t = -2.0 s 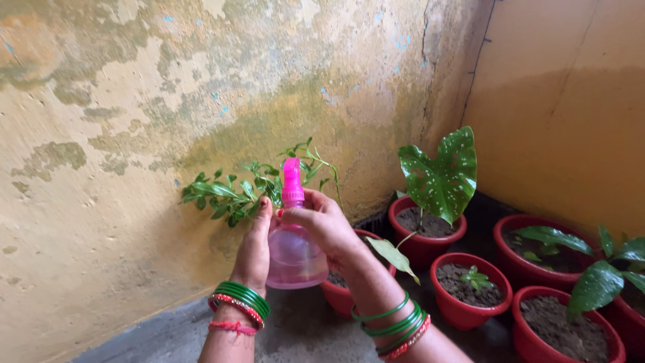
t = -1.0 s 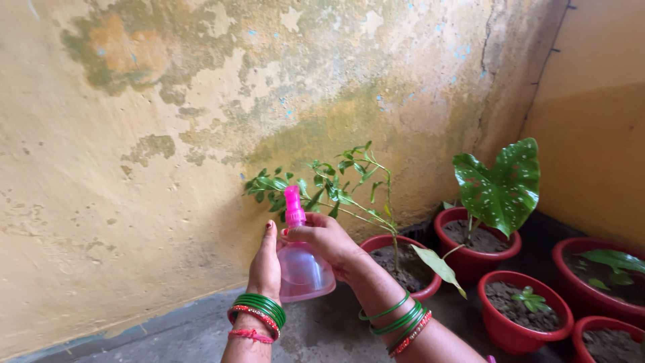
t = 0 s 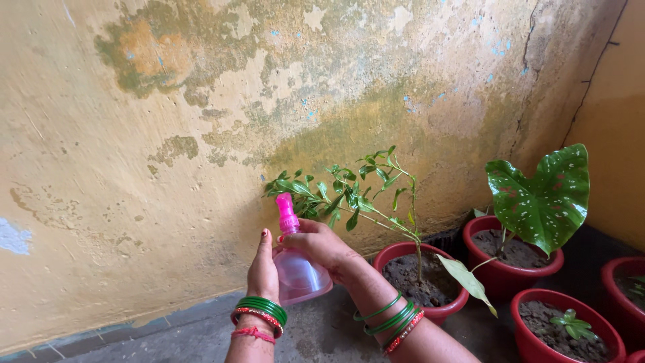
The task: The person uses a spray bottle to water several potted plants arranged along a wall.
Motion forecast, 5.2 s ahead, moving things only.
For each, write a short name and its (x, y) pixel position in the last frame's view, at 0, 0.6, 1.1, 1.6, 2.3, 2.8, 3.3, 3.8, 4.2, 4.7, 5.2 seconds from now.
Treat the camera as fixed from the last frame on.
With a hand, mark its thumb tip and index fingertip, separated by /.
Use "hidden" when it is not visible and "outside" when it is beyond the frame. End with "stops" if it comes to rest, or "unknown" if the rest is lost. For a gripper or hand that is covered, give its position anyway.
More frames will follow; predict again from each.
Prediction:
pink translucent spray bottle: (296, 260) (300, 259) (296, 263) (302, 264) (317, 261) (319, 263) (314, 272) (308, 272) (310, 271) (311, 268) (298, 270)
left hand: (262, 233)/(287, 242) (268, 230)/(290, 242) (263, 236)/(288, 240) (270, 232)/(297, 244) (289, 228)/(310, 239) (291, 230)/(314, 246) (286, 238)/(307, 252) (280, 240)/(298, 250) (282, 240)/(301, 252) (283, 238)/(304, 251) (266, 241)/(288, 250)
right hand: (283, 240)/(281, 230) (289, 237)/(291, 222) (281, 242)/(285, 222) (289, 243)/(288, 228) (306, 240)/(308, 224) (310, 243)/(312, 228) (304, 251)/(303, 243) (298, 251)/(298, 242) (299, 250)/(301, 237) (297, 248)/(301, 231) (283, 249)/(288, 230)

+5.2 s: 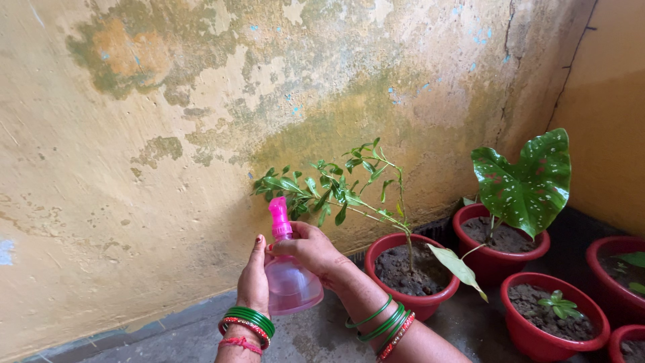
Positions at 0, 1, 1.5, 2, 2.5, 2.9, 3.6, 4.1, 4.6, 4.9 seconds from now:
pink translucent spray bottle: (288, 267) (305, 265) (311, 269) (313, 268) (321, 272) (330, 270) (341, 269) (365, 256) (387, 248) (386, 248)
left hand: (255, 239)/(278, 248) (280, 234)/(300, 251) (279, 236)/(302, 248) (276, 230)/(302, 241) (289, 230)/(316, 244) (297, 229)/(325, 246) (309, 229)/(334, 246) (330, 216)/(356, 231) (354, 210)/(379, 227) (352, 211)/(376, 228)
right hand: (271, 247)/(276, 228) (295, 243)/(299, 227) (300, 247)/(307, 225) (298, 247)/(313, 213) (308, 249)/(316, 221) (316, 250)/(321, 220) (328, 247)/(332, 218) (350, 234)/(352, 202) (375, 226)/(372, 195) (374, 226)/(376, 198)

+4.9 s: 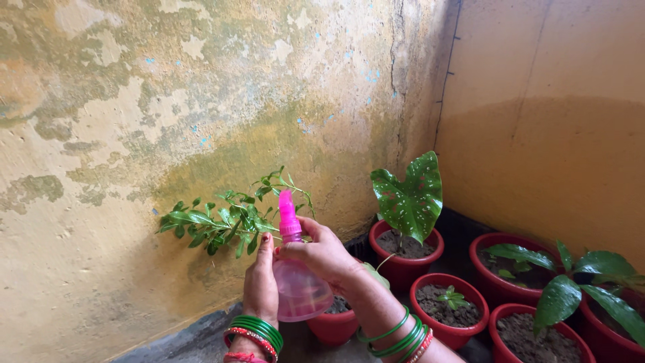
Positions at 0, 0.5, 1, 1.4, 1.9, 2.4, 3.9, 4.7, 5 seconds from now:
pink translucent spray bottle: (296, 269) (283, 268) (281, 272) (293, 277) (300, 284) (311, 284) (392, 276) (418, 274) (418, 275)
left hand: (261, 237)/(289, 251) (245, 239)/(268, 239) (244, 242)/(270, 248) (259, 245)/(285, 258) (267, 250)/(292, 265) (279, 248)/(304, 264) (359, 234)/(384, 252) (383, 231)/(403, 252) (385, 231)/(404, 254)
right hand: (282, 250)/(285, 223) (265, 252)/(266, 214) (263, 256)/(265, 225) (278, 257)/(279, 235) (284, 264)/(286, 244) (297, 263)/(303, 237) (383, 253)/(383, 231) (410, 255)/(410, 225) (409, 253)/(407, 229)

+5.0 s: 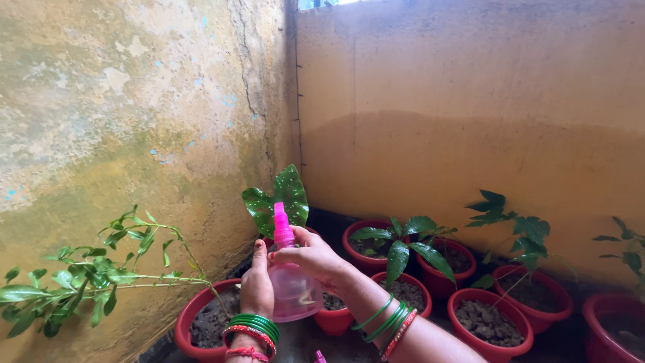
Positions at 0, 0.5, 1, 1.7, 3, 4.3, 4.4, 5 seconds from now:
pink translucent spray bottle: (290, 274) (286, 269) (308, 259) (334, 299) (331, 327) (364, 268) (368, 262) (386, 252)
left hand: (256, 243)/(280, 260) (251, 244)/(274, 254) (275, 233)/(297, 245) (305, 270)/(324, 288) (316, 294)/(327, 314) (355, 245)/(365, 253) (359, 241)/(368, 252) (378, 231)/(386, 246)
right hand: (274, 257)/(272, 237) (268, 251)/(268, 240) (296, 243)/(292, 230) (323, 277)/(319, 278) (324, 304)/(319, 309) (357, 247)/(356, 240) (363, 244)/(360, 240) (381, 236)/(377, 235)

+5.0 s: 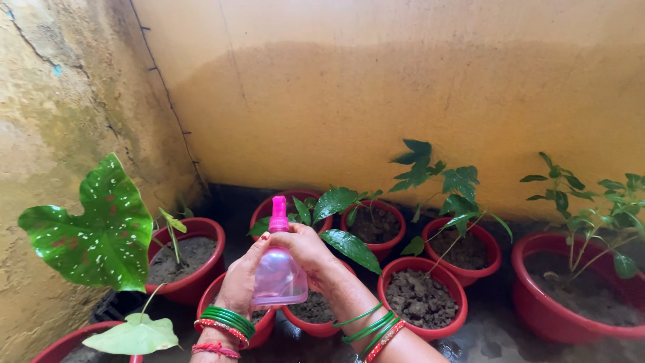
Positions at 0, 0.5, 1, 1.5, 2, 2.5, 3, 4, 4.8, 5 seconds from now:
pink translucent spray bottle: (279, 260) (284, 262) (285, 263) (285, 266) (288, 281) (305, 293) (326, 303) (334, 282) (318, 298) (309, 301)
left hand: (261, 236)/(279, 251) (269, 238)/(287, 254) (269, 241)/(285, 250) (270, 243)/(287, 251) (269, 256)/(293, 278) (285, 267)/(304, 272) (309, 273)/(328, 278) (314, 255)/(330, 253) (289, 261)/(317, 274) (275, 264)/(312, 280)
right hand: (269, 238)/(266, 236) (273, 237)/(272, 235) (275, 238)/(272, 236) (274, 242)/(272, 243) (276, 253)/(273, 256) (293, 265)/(292, 260) (317, 271)/(315, 265) (323, 252)/(323, 247) (304, 273)/(301, 265) (293, 277)/(288, 270)

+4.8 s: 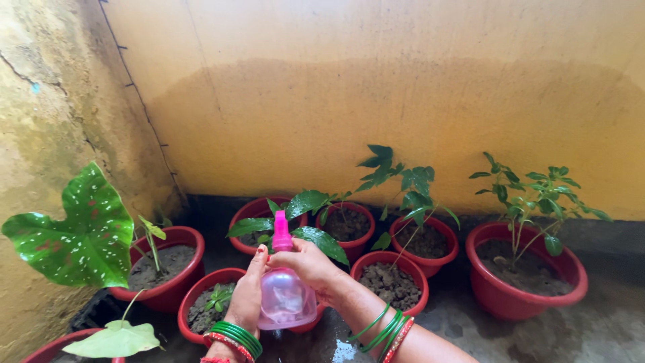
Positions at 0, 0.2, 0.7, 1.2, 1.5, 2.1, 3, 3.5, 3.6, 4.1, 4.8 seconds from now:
pink translucent spray bottle: (285, 281) (277, 285) (264, 290) (240, 300) (239, 302) (260, 314) (271, 315) (303, 304) (309, 304) (320, 306) (353, 290)
left hand: (259, 250)/(285, 262) (246, 253)/(280, 267) (232, 259)/(265, 271) (205, 268)/(241, 281) (204, 269)/(240, 280) (234, 276)/(263, 305) (248, 275)/(279, 306) (279, 263)/(307, 290) (285, 265)/(310, 287) (297, 262)/(321, 292) (318, 246)/(348, 268)
right hand: (271, 259)/(269, 253) (262, 262)/(257, 257) (250, 268)/(246, 264) (222, 278)/(222, 278) (221, 280)/(221, 276) (246, 290)/(243, 293) (258, 291)/(254, 292) (291, 278)/(288, 280) (298, 280)/(294, 281) (309, 279)/(304, 283) (346, 268)/(338, 262)

